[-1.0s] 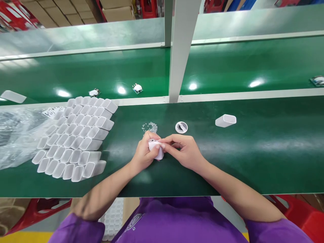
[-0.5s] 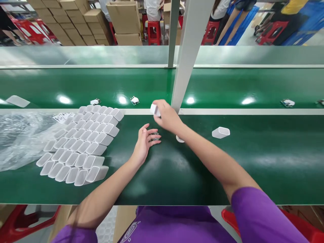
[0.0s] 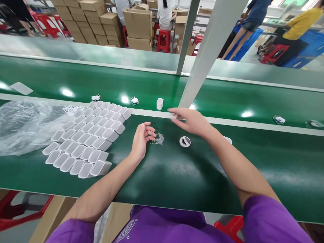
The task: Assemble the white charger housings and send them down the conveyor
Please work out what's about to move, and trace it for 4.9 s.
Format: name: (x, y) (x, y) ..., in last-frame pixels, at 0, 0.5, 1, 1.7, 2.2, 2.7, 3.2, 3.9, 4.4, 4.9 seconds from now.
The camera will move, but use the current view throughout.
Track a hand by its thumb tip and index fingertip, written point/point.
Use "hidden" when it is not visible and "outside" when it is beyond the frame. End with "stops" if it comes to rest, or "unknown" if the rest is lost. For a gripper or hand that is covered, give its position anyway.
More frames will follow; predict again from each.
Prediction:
white charger housing: (228, 140) (202, 139) (146, 127) (152, 131) (174, 147) (171, 145) (176, 148) (175, 148) (175, 149) (174, 153)
left hand: (145, 122)/(150, 124) (161, 133)/(160, 131) (151, 124)/(148, 124) (157, 128)/(153, 127) (173, 152)/(173, 142) (170, 146)/(167, 132) (174, 153)/(177, 139) (176, 157)/(177, 138) (169, 149)/(171, 141) (172, 149)/(171, 149)
right hand: (176, 118)/(171, 112) (199, 143)/(201, 136) (166, 135)/(163, 133) (165, 137)/(164, 139) (181, 148)/(179, 150) (178, 148)/(177, 149) (179, 147)/(177, 149) (179, 150)/(176, 151) (179, 148)/(174, 144) (175, 151)/(173, 149)

